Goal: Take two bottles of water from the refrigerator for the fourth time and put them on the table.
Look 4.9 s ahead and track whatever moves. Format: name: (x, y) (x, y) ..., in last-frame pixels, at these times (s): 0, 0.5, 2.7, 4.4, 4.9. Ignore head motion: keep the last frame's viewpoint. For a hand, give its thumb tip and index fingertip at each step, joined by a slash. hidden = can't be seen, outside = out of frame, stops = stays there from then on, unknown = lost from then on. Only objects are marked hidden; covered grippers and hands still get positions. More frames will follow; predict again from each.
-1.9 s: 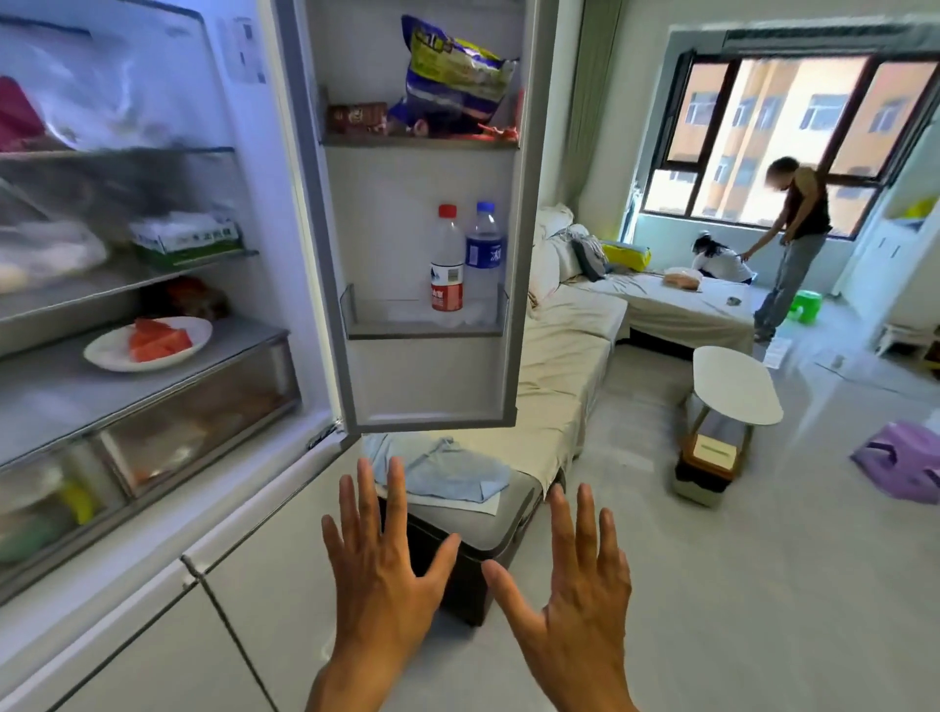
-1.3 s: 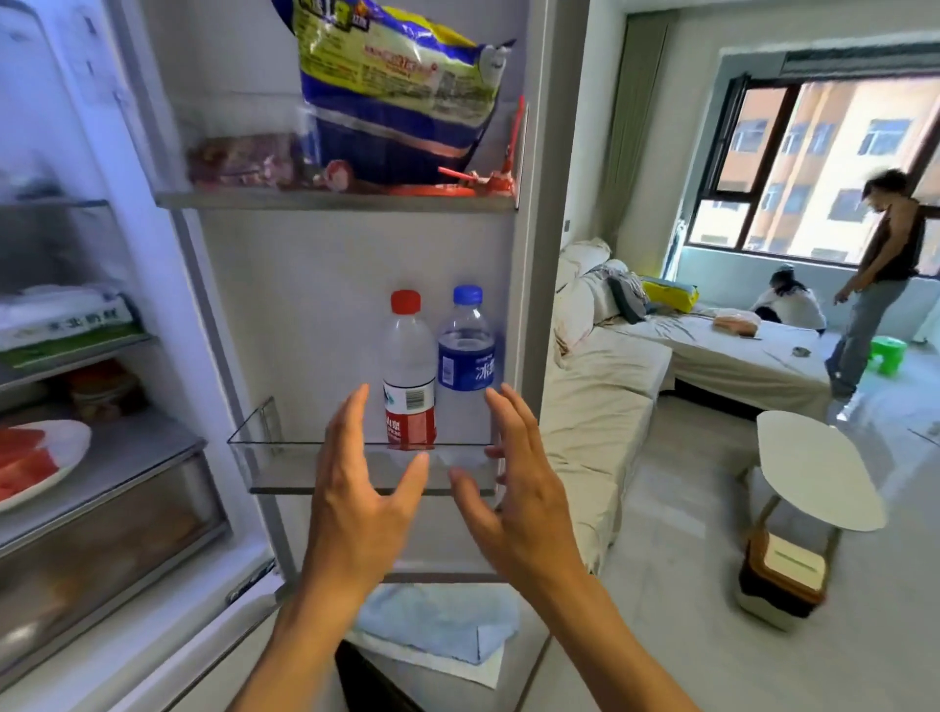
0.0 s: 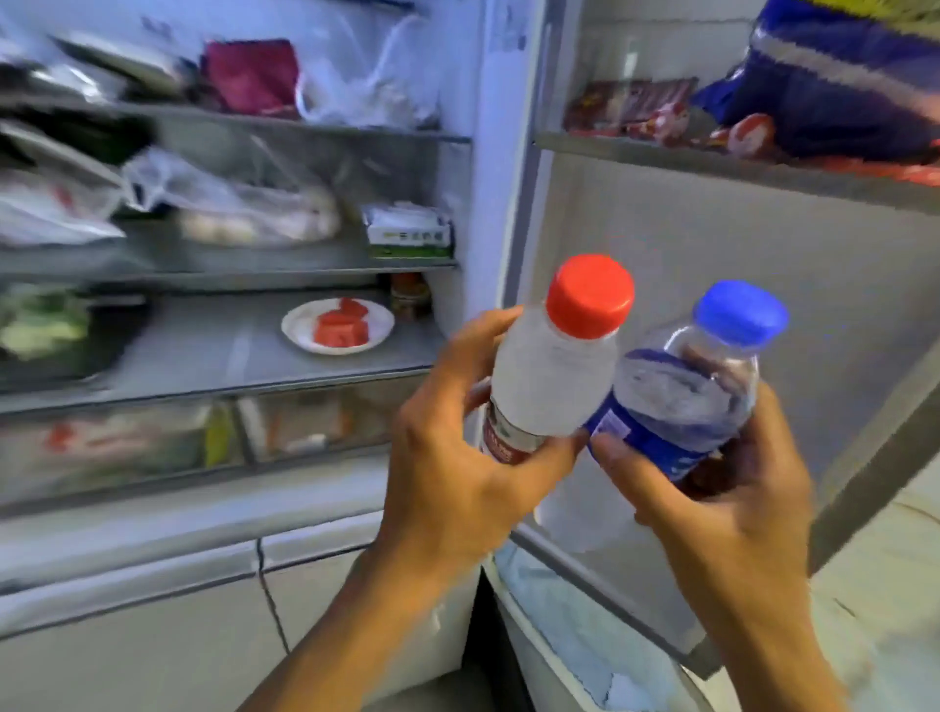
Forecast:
red-capped water bottle: (546, 374) outside hidden hidden hidden
blue-capped water bottle: (668, 411) outside hidden hidden hidden
left hand: (568, 447)/(512, 334) outside unknown
right hand: (589, 467)/(662, 373) outside unknown

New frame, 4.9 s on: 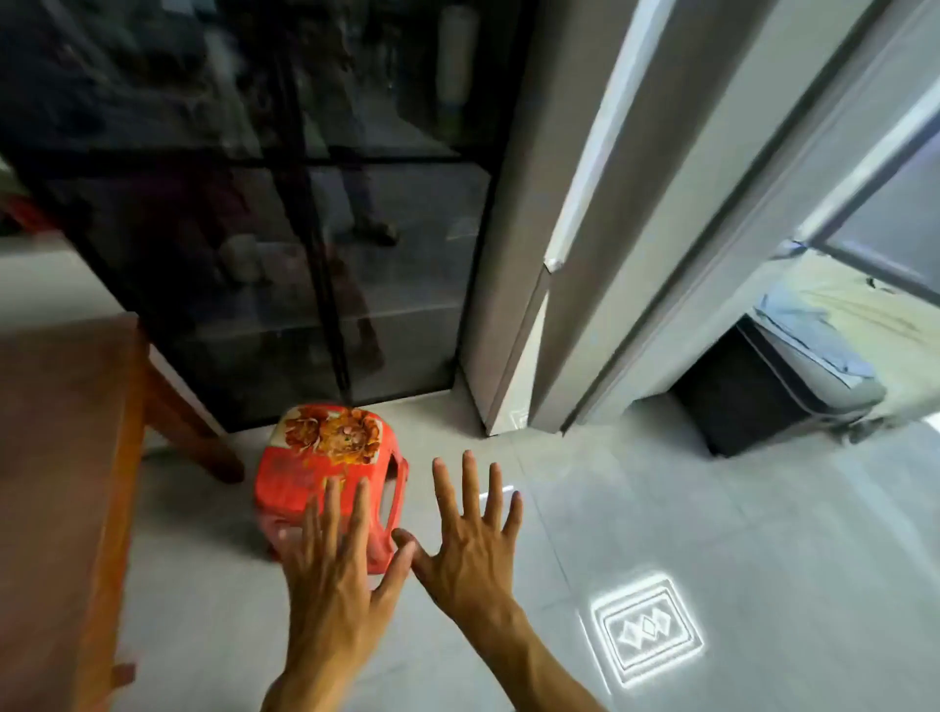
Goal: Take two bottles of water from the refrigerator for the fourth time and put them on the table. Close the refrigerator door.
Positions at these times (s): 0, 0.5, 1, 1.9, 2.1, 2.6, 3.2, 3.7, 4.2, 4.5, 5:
white left-hinged refrigerator door: (734, 191) (734, 191) (734, 191) outside outside outside outside outside outside stops
white right-hinged refrigerator door: (896, 220) (896, 220) (896, 220) (896, 220) (896, 220) (896, 220) (896, 220) (896, 220) (896, 220) (896, 220) outside
left hand: (414, 545)/(367, 478) (711, 448)/(653, 375) (764, 272)/(702, 223) (916, 286)/outside (913, 261)/outside (902, 187)/(905, 133) (811, 157)/(825, 101) (808, 154)/(815, 97) (936, 195)/(927, 153) outside outside
right hand: (400, 529)/(441, 466) (705, 482)/(750, 423) (811, 343)/(868, 277) outside outside (928, 143)/outside (873, 103)/(864, 81) (851, 106)/(837, 88) outside outside outside

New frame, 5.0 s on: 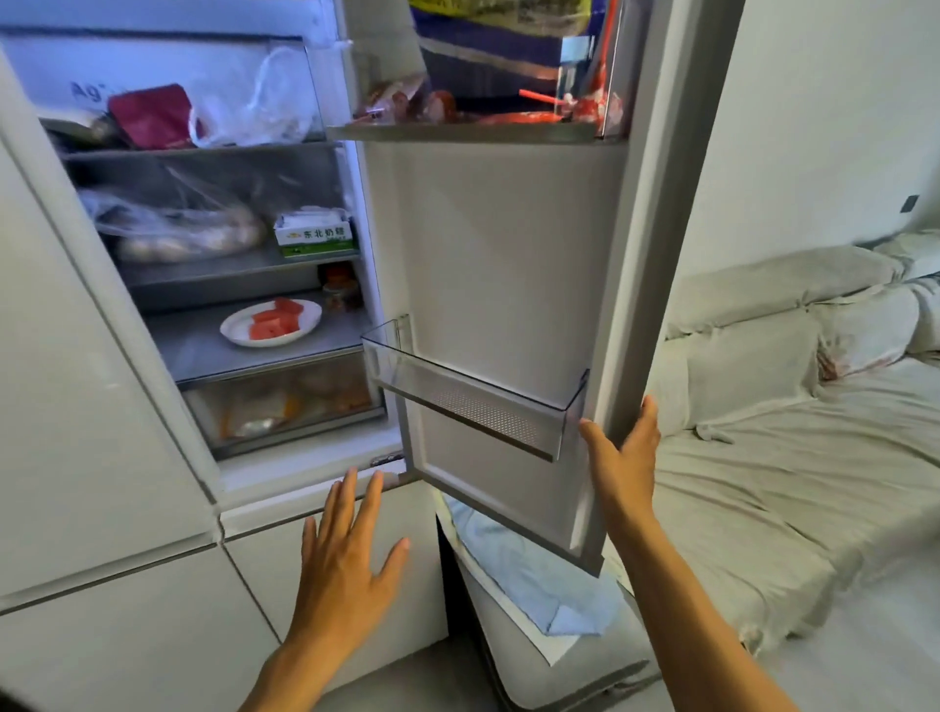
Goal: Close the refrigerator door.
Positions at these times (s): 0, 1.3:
white right-hinged refrigerator door: (517, 257) (253, 222)
left hand: (404, 535)/(377, 468) outside
right hand: (579, 417)/(645, 394) (112, 450)/(172, 380)

